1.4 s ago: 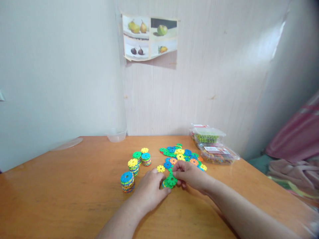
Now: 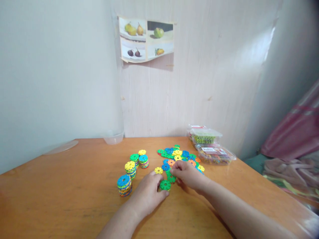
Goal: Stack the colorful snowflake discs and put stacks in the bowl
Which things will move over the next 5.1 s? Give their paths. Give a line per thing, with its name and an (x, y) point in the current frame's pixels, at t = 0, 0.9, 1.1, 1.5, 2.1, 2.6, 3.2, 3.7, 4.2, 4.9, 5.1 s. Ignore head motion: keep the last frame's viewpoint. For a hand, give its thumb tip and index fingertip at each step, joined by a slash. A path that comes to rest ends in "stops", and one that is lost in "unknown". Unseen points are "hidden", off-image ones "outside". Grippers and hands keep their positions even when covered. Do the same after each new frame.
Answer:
green snowflake disc: (171, 179) (167, 181) (165, 185) (165, 185) (165, 185) (165, 185) (165, 185) (165, 185) hidden hidden hidden
purple snowflake disc: hidden hidden hidden (182, 167) (182, 167) (182, 167) (183, 167) (173, 174) (166, 184) stops
right hand: (172, 172)/(174, 175) (168, 174)/(171, 177) (169, 177)/(170, 180) (168, 181)/(168, 183) (185, 164)/(187, 164) (181, 167)/(184, 165) (181, 167)/(186, 166) (175, 169)/(177, 173) (179, 167)/(179, 170) (174, 176)/(176, 173) (174, 176)/(178, 175)

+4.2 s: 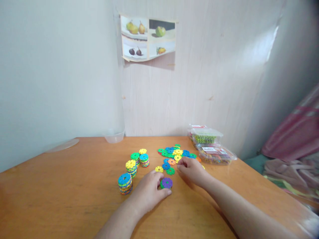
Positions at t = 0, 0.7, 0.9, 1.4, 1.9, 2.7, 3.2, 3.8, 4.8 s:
green snowflake disc: (170, 171) (174, 173) (175, 173) (173, 174) (166, 181) (165, 181) hidden hidden hidden
lime green snowflake disc: hidden hidden hidden hidden hidden (184, 175) (166, 180) stops
yellow snowflake disc: (193, 179) (193, 179) (193, 179) (193, 179) (193, 179) (193, 179) (191, 178) (190, 178) (184, 180)
right hand: (180, 167)/(180, 169) (175, 175)/(177, 173) (175, 175)/(179, 174) (175, 171)/(175, 169) (171, 180)/(170, 178) (186, 179)/(190, 174) (171, 176)/(172, 177) (193, 185)/(193, 178) (186, 178)/(185, 175)

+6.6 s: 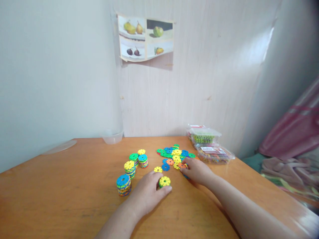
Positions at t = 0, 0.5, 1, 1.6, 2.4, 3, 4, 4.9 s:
orange snowflake disc: (183, 166) (178, 168) (173, 170) (165, 179) (164, 181) hidden hidden hidden
blue snowflake disc: hidden (185, 175) hidden hidden (182, 168) (166, 180) (166, 181) hidden
light blue snowflake disc: hidden hidden hidden hidden hidden hidden (186, 176) (167, 180)
left hand: (170, 188)/(163, 188) (169, 187)/(162, 189) (169, 188)/(164, 188) (169, 188)/(167, 185) (169, 187)/(164, 188) (169, 190)/(166, 187) (165, 192)/(166, 187) (169, 192)/(171, 182)
right hand: (182, 168)/(183, 167) (182, 163)/(183, 165) (174, 166)/(178, 174) (170, 177)/(170, 179) (181, 166)/(183, 169) (167, 170)/(172, 176) (188, 179)/(190, 174) (170, 175)/(172, 175)

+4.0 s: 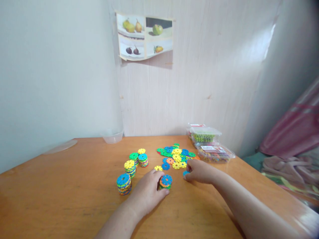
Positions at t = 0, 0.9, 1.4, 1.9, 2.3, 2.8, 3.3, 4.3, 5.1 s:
light blue snowflake disc: (186, 175) (167, 179) (166, 180) (166, 180) (166, 180) hidden hidden hidden hidden
yellow snowflake disc: (176, 166) (176, 166) (176, 166) (177, 166) (171, 169) (166, 179) (166, 179) (166, 179) hidden
blue snowflake disc: (165, 166) (165, 166) (165, 166) (165, 166) (165, 166) (165, 166) (170, 171) (170, 169) (165, 179)
left hand: (165, 191)/(166, 186) (169, 191)/(171, 181) (168, 191)/(165, 187) (169, 191)/(165, 187) (170, 190)/(165, 187) (171, 190)/(166, 184) (171, 190)/(165, 185) (159, 173)/(161, 182) (142, 155)/(148, 156)
right hand: (188, 178)/(190, 173) (170, 174)/(172, 174) (182, 163)/(180, 163) (176, 167)/(180, 169) (172, 167)/(175, 169) (174, 166)/(172, 166) (171, 172)/(172, 172) (173, 165)/(174, 165) (169, 169)/(169, 169)

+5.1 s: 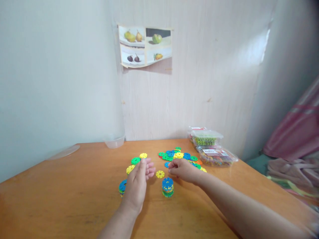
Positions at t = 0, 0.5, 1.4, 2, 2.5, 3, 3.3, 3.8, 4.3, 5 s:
stack of multicolored snowflake discs: (168, 188) (168, 188) (168, 188) (168, 188) (167, 187) (163, 183) (156, 178) (150, 173) (149, 169) (149, 169)
yellow snowflake disc: (160, 174) (159, 174) (169, 180) (168, 182) (167, 181) (162, 177) (156, 173) (150, 168) stops
left hand: (144, 160)/(151, 161) (132, 158)/(146, 158) (158, 176)/(164, 177) (160, 178)/(165, 177) (146, 164)/(148, 162) (123, 159)/(124, 155) (123, 158)/(124, 156) (122, 159)/(124, 156) (129, 158)/(132, 155) (158, 166)/(164, 168)
right hand: (171, 174)/(172, 174) (162, 182)/(163, 174) (173, 177)/(173, 176) (176, 192)/(175, 181) (174, 200)/(178, 189) (167, 194)/(171, 186) (160, 188)/(163, 180) (154, 182)/(156, 174) (154, 182)/(158, 171) (192, 164)/(189, 162)

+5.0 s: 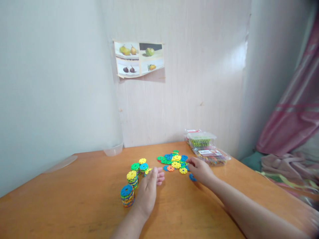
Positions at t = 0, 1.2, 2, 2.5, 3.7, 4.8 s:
yellow snowflake disc: (183, 171) (183, 171) hidden hidden (172, 177) (169, 184)
orange snowflake disc: (170, 168) (170, 168) (169, 181) (168, 185) (168, 185) hidden
right hand: (190, 165)/(187, 164) (174, 170)/(171, 165) (173, 175)/(173, 178) (174, 179)/(169, 178) (174, 173)/(175, 177) (182, 175)/(177, 171)

